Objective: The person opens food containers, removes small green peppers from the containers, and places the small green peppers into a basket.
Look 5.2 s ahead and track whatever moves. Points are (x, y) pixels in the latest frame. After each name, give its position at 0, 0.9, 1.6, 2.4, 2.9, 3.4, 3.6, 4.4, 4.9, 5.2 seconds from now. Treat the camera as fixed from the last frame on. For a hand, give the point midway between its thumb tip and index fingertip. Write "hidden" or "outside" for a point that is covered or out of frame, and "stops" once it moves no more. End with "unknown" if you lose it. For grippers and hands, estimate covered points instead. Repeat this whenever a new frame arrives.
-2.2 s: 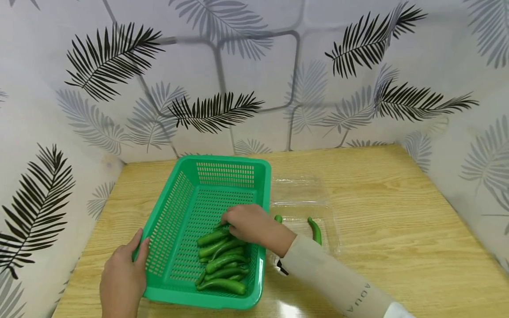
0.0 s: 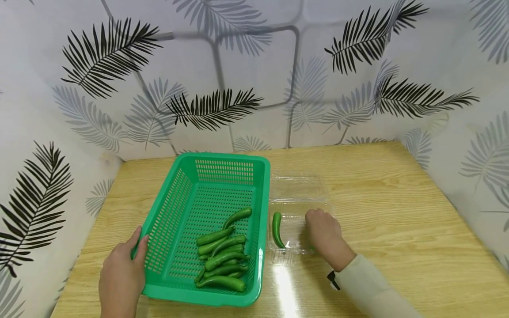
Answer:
small curved green pepper: hidden (295, 199) (238, 201) (219, 230) hidden hidden hidden (237, 226) stops
right hand: (310, 221) (295, 198) (247, 195) (227, 219) (229, 227) (236, 228) (231, 226) (254, 206) (283, 211) (281, 217)

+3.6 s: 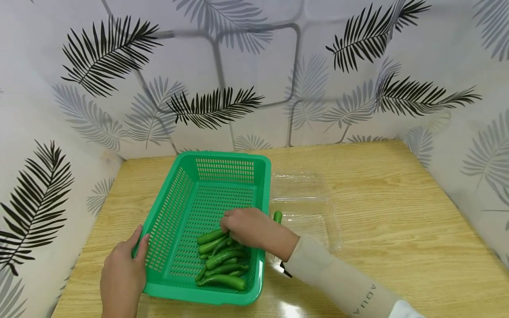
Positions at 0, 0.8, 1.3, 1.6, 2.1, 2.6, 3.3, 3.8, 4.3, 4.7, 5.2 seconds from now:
small green pepper: (278, 218) (278, 218) (278, 218) (278, 218) (276, 226) (281, 223) (295, 208) (282, 202) (243, 209) (229, 218) (222, 230)
right hand: (232, 225) (255, 205) (283, 210) (282, 216) (274, 223) (281, 222) (296, 208) (282, 202) (251, 206) (237, 215) (234, 226)

